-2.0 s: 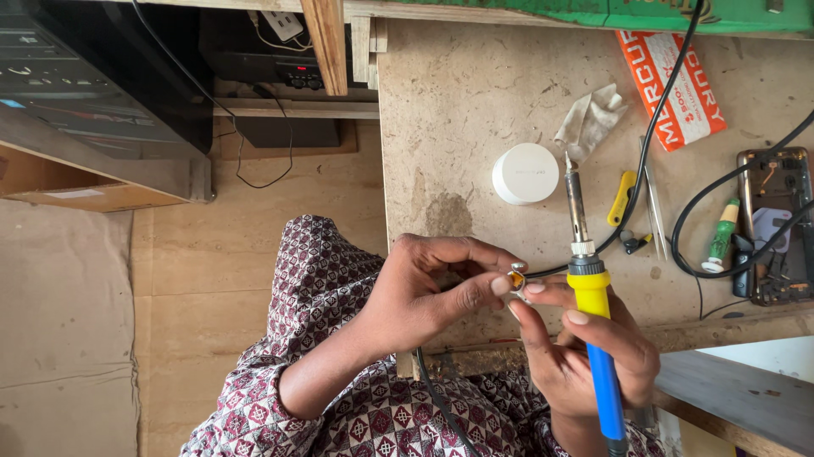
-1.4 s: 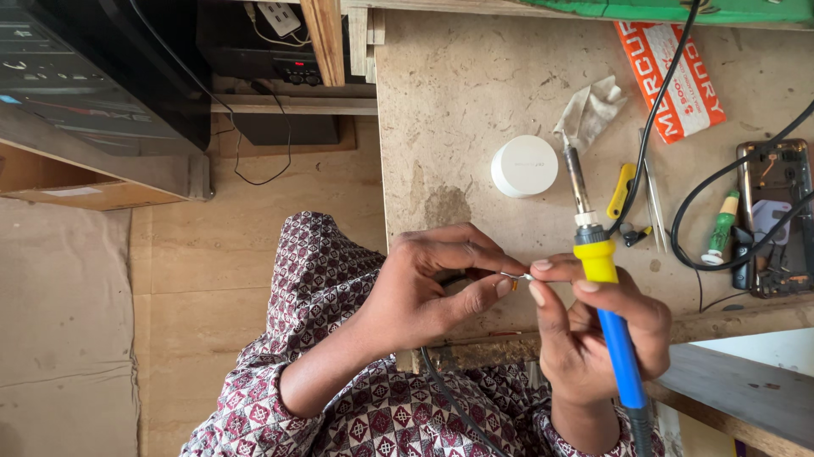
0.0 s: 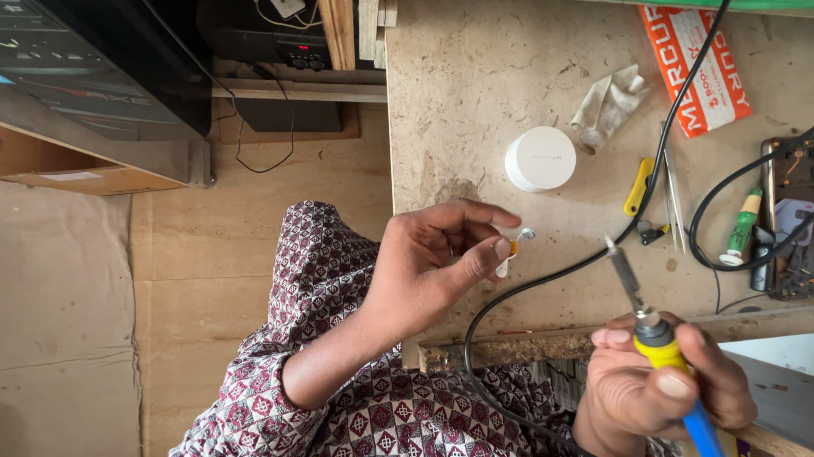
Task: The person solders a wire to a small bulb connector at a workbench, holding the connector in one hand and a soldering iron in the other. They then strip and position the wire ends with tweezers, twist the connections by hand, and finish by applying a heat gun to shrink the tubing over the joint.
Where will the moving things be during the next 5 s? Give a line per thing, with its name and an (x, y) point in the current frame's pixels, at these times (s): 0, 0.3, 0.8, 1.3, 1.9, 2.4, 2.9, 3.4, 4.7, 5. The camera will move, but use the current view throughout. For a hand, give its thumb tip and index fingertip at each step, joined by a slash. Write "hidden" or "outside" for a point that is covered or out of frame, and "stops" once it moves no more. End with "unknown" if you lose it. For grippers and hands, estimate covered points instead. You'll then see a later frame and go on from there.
blue and yellow soldering iron: (661, 352) (635, 339) (616, 336) (603, 337) (654, 327) (607, 333) (597, 333) (596, 333) stops
left hand: (499, 249)/(514, 225) (495, 244)/(515, 228) (493, 238)/(501, 188) (490, 242)/(510, 211) (487, 249)/(508, 217) (492, 254)/(512, 222) stops
right hand: (683, 378)/(704, 341) (638, 354)/(660, 337) (633, 352)/(645, 337) (619, 354)/(624, 337) (687, 339)/(669, 333) (620, 349)/(635, 334) (610, 344)/(624, 329) (604, 344)/(622, 331) stops

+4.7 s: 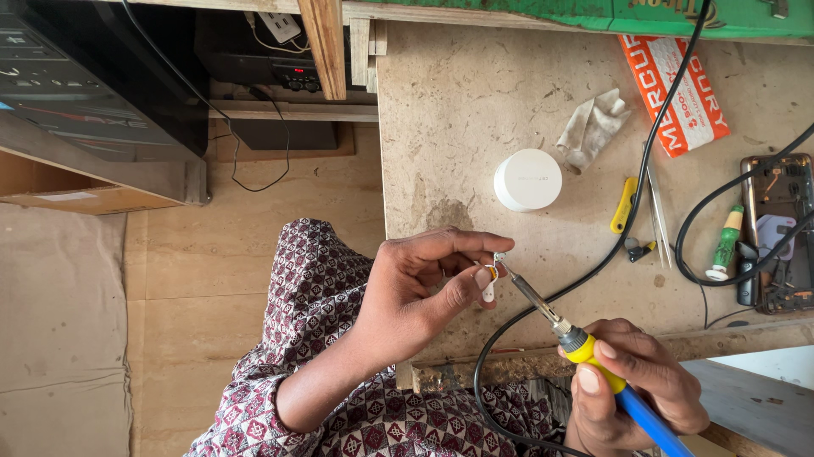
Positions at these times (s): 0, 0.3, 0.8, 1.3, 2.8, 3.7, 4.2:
blue and yellow soldering iron: (582, 350) (582, 350) (631, 356) (631, 360) (654, 341) (618, 310) (610, 320)
small opened white earbud with orange battery and wired speaker: (491, 275) (491, 276) (494, 276) (493, 272) (501, 275) (515, 352) (519, 348)
left hand: (482, 275)/(504, 246) (483, 273)/(505, 244) (485, 273)/(510, 244) (485, 269)/(495, 232) (487, 275)/(488, 255) (513, 351)/(515, 335) (516, 344)/(519, 329)
right hand: (591, 359)/(608, 345) (594, 361)/(610, 347) (653, 367)/(664, 347) (650, 372)/(663, 355) (629, 369)/(654, 353) (545, 346)/(617, 328) (552, 350)/(610, 330)

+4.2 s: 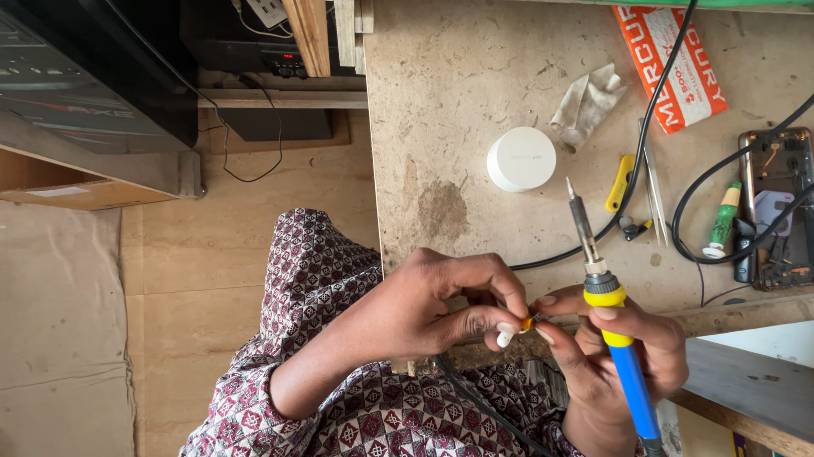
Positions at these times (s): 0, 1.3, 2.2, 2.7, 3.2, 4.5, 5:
blue and yellow soldering iron: (607, 301) (656, 314) (640, 340) (596, 298) (590, 281) hidden (641, 341)
small opened white earbud with orange battery and wired speaker: (515, 330) (502, 275) (482, 249) (488, 254) (495, 265) (521, 225) (498, 258)
left hand: (512, 326)/(515, 312) (501, 290)/(504, 267) (487, 265)/(497, 230) (491, 266)/(496, 243) (497, 278)/(509, 224) (517, 243)/(520, 213) (496, 272)/(513, 234)
right hand: (549, 332)/(607, 310) (639, 353)/(660, 330) (646, 386)/(649, 346) (558, 353)/(591, 309) (548, 352)/(588, 294) unknown

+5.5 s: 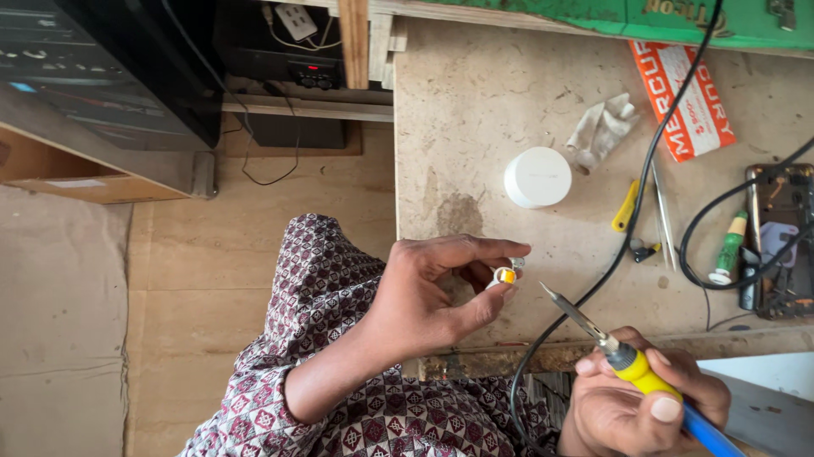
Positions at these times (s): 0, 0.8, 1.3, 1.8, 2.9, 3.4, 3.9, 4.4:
blue and yellow soldering iron: (633, 368) (606, 361) (603, 361) (602, 363) (601, 361) (610, 365) (615, 368) (630, 373)
left hand: (506, 290)/(521, 250) (503, 293)/(519, 256) (502, 293)/(518, 253) (500, 294)/(518, 257) (501, 293)/(517, 254) (503, 292)/(520, 254) (503, 294)/(522, 254) (506, 297)/(513, 267)
right hand: (681, 397)/(665, 363) (637, 391)/(635, 357) (634, 392)/(633, 356) (632, 395)/(630, 363) (631, 391)/(628, 359) (643, 393)/(643, 360) (651, 395)/(649, 364) (675, 404)/(663, 372)

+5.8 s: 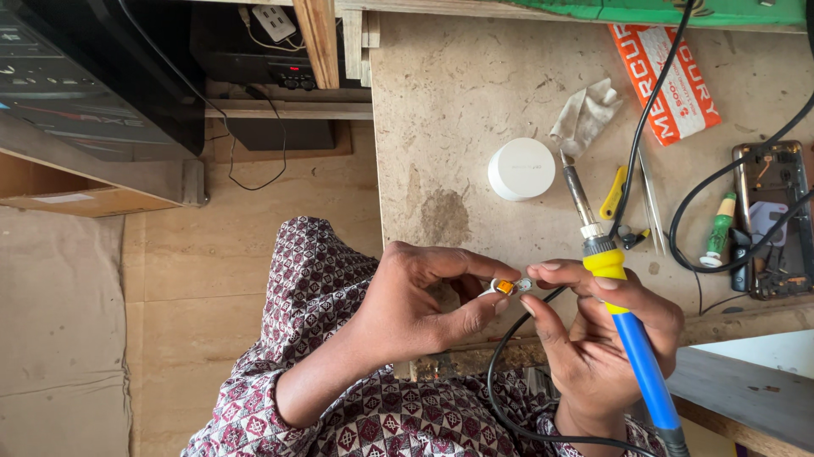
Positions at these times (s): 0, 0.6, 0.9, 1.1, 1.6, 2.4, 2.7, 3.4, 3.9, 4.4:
blue and yellow soldering iron: (605, 265) (610, 265) (612, 265) (620, 267) (617, 267) (615, 265) (607, 266) (657, 295) (656, 300) (660, 314)
small opened white earbud with orange battery and wired speaker: (502, 288) (502, 292) (503, 298) (503, 300) (504, 302) (501, 296) (502, 294) (506, 287) (475, 310) (450, 292)
left hand: (498, 305)/(511, 276) (494, 307)/(516, 278) (497, 312)/(519, 285) (500, 316)/(518, 289) (503, 322)/(516, 292) (497, 314)/(509, 288) (496, 311)/(515, 286) (497, 302)/(519, 278) (468, 323)/(483, 298) (430, 294)/(467, 292)
right hand: (527, 297)/(607, 282) (544, 295)/(619, 278) (548, 295)/(624, 275) (548, 298)/(627, 280) (543, 301)/(627, 281) (543, 307)/(620, 277) (545, 306)/(614, 280) (592, 315)/(664, 312) (599, 320)/(670, 320) (611, 334)/(672, 335)

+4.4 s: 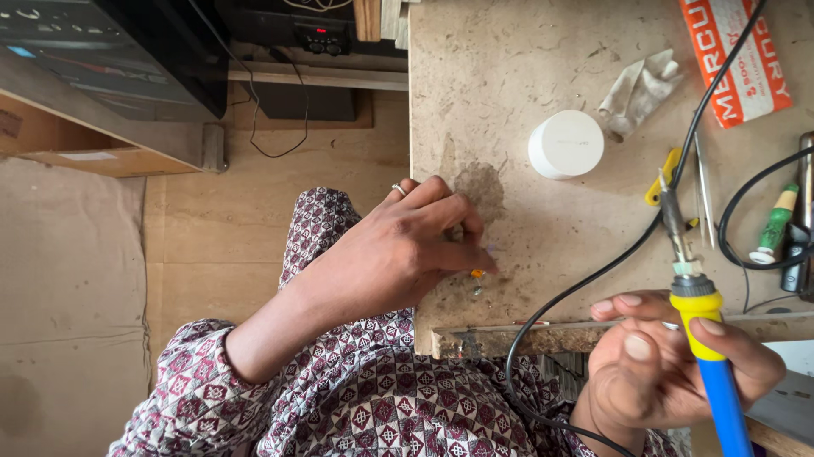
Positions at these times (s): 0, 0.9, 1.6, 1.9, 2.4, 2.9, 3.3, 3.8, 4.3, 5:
blue and yellow soldering iron: (698, 308) (693, 365) (596, 383) (579, 376) (572, 373) (569, 373) (569, 373) (574, 377) (583, 380) (584, 378)
left hand: (453, 273)/(493, 272) (475, 317)/(478, 303) (473, 338)/(476, 314) (474, 338)/(477, 314) (471, 337)/(476, 313) (472, 336)/(475, 314) (470, 334)/(474, 314) (469, 333)/(475, 315) (470, 318)/(471, 302) (482, 309)/(475, 295)
right hand: (642, 325)/(708, 331) (696, 397)/(719, 354) (631, 395)/(627, 371) (608, 381)/(606, 360) (595, 383)/(597, 358) (594, 383)/(596, 360) (593, 381)/(594, 361) (601, 384)/(601, 363) (616, 393)/(613, 370) (616, 392)/(615, 367)

